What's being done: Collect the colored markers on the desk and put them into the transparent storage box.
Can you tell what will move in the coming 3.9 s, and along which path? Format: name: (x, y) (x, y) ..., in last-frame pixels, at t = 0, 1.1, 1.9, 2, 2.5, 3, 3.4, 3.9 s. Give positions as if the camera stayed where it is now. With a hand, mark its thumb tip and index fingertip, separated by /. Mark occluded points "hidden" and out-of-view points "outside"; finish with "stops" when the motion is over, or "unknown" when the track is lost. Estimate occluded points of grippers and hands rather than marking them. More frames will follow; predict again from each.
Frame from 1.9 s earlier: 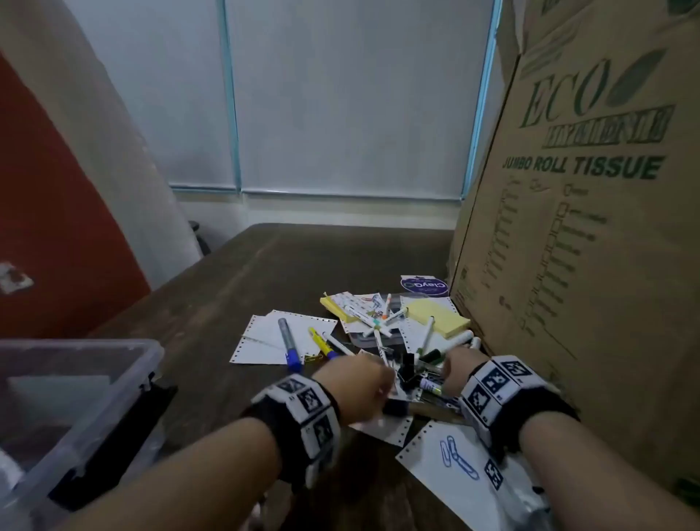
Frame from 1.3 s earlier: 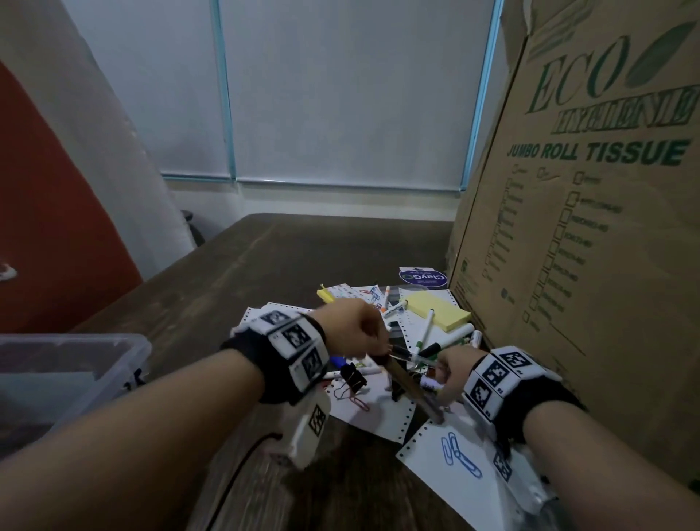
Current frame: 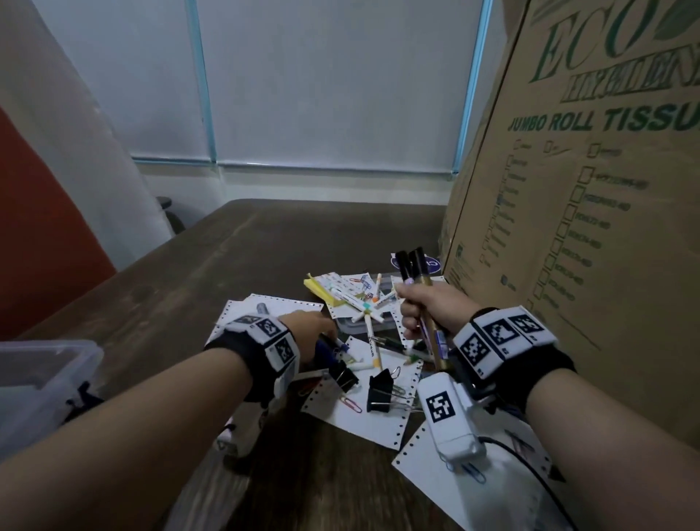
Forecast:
bunch of colored markers: (422, 307) (412, 313) (446, 275) (444, 273) (399, 268) (322, 244) (322, 266) (347, 279)
left hand: (312, 344)/(334, 334) (300, 356)/(273, 337) (431, 229)/(431, 246) (428, 220)/(437, 233) (442, 286)/(435, 291) (350, 267)/(345, 263) (345, 292)/(334, 289) (396, 313)/(373, 318)
right hand: (391, 286)/(406, 295) (383, 293)/(383, 297) (425, 242)/(407, 251) (418, 241)/(402, 246) (382, 244)/(388, 271) (461, 344)/(457, 336) (459, 352)/(458, 363) (406, 270)/(402, 267)

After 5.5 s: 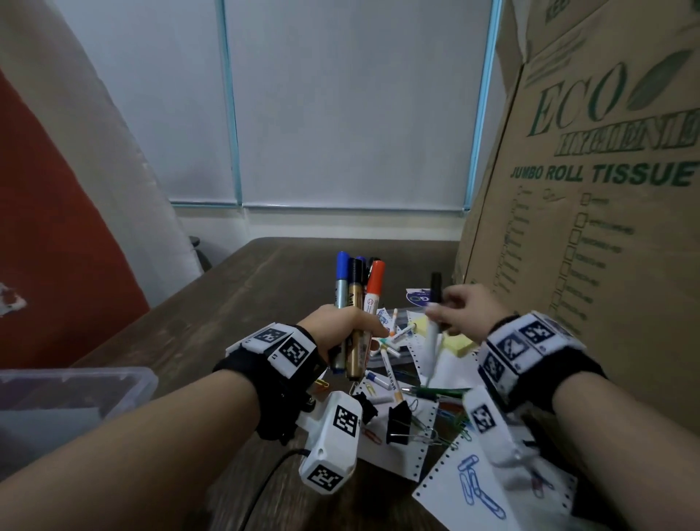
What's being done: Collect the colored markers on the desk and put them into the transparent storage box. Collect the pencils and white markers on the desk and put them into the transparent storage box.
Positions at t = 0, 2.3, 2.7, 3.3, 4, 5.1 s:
bunch of colored markers: (357, 312) hidden (39, 471) stops
bunch of pencils and white markers: (390, 356) (390, 356) (390, 356) (390, 356) (390, 356) (381, 315)

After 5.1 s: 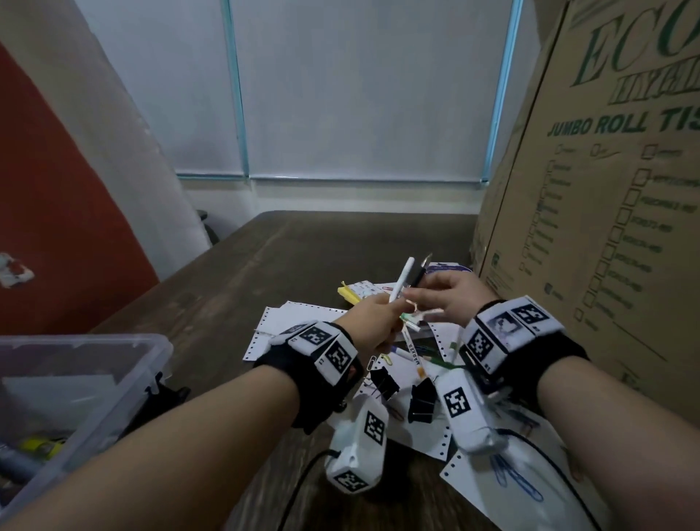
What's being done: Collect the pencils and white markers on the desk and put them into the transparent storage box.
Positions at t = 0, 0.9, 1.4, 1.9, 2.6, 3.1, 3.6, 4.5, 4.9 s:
bunch of pencils and white markers: (401, 287) (369, 309) (379, 288) (362, 290) (378, 290) (378, 292) (381, 281) (366, 285) (363, 288)
left hand: (405, 299)/(412, 313) (388, 333)/(370, 345) (403, 293)/(396, 319) (378, 292)/(372, 324) (395, 299)/(400, 307) (406, 308)/(392, 313) (405, 297)/(392, 300) (386, 291)/(374, 302) (379, 305)/(366, 310)
right hand: (402, 293)/(407, 291) (442, 360)/(454, 358) (400, 295)/(397, 290) (409, 355)/(405, 350) (434, 307)/(430, 306) (464, 351)/(452, 348) (391, 275)/(388, 281) (400, 344)/(399, 322) (408, 341)/(400, 343)

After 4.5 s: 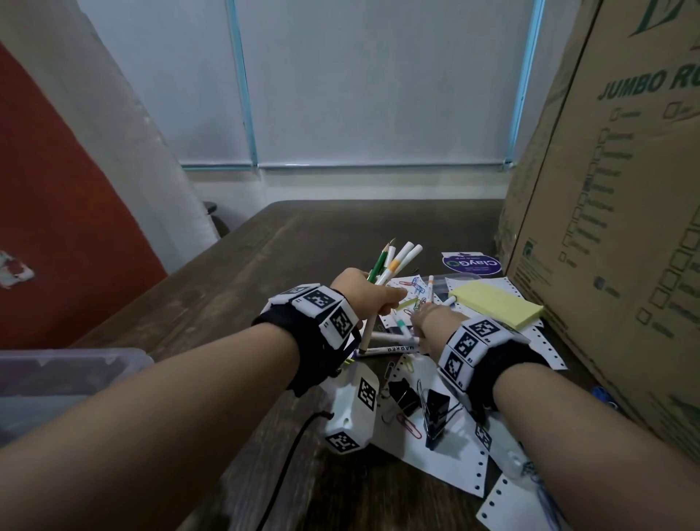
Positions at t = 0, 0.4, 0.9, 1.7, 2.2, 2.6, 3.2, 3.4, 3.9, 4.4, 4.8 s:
bunch of pencils and white markers: (382, 280) (379, 284) (394, 296) (403, 279) (366, 269) (359, 269) (380, 253) (379, 253) (366, 258) (360, 256) (381, 252)
left hand: (406, 289)/(392, 302) (398, 305)/(382, 311) (405, 328)/(394, 325) (413, 315)/(392, 303) (389, 277)/(375, 293) (389, 270)/(372, 283) (413, 253)/(412, 265) (413, 262)/(398, 265) (389, 266)/(388, 268) (378, 266)/(377, 269) (406, 262)/(389, 275)
right hand: (422, 347)/(419, 321) (431, 345)/(422, 346) (430, 358)/(424, 351) (406, 304)/(399, 306) (423, 308)/(408, 302) (416, 325)/(403, 325) (400, 245)/(398, 241) (428, 279)/(426, 278) (441, 345)/(441, 339) (442, 281)/(451, 293) (431, 310)/(448, 313)

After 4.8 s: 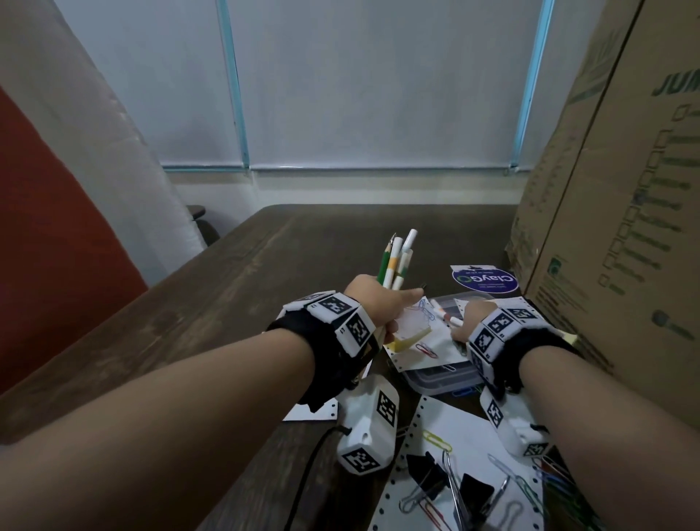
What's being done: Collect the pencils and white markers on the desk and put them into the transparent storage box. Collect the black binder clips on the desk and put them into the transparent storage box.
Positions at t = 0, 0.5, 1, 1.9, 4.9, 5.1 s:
bunch of pencils and white markers: (392, 276) (373, 256) (344, 286) (432, 329) outside outside
left hand: (422, 288)/(401, 304) (417, 226)/(407, 260) (397, 278)/(391, 309) (505, 404)/(498, 392) unknown
right hand: (445, 337)/(465, 340) (413, 258)/(406, 286) (445, 291)/(423, 380) (362, 321)/(390, 333) unknown

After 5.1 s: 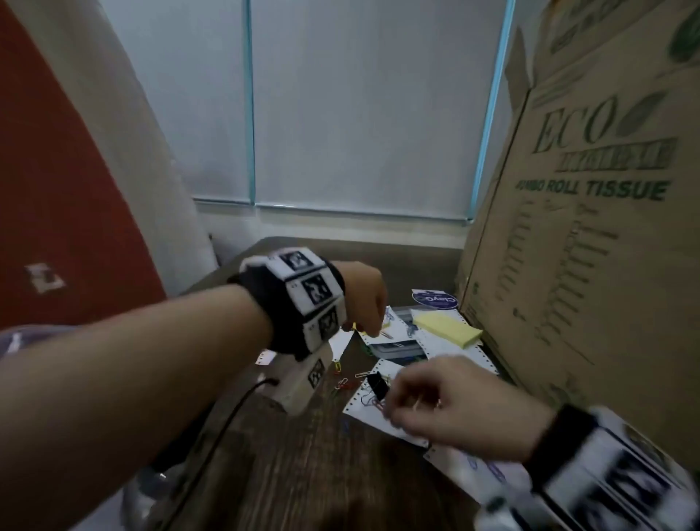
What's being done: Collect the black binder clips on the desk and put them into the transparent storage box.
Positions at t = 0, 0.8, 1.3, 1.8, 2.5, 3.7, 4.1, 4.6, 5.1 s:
small black binder clip: (377, 385) (376, 360) (375, 342) (361, 357) (343, 375) (387, 298) (367, 286) (391, 257) hidden
large black binder clip: hidden hidden hidden (404, 397) hidden (418, 364) (418, 353) (422, 332) (391, 360)

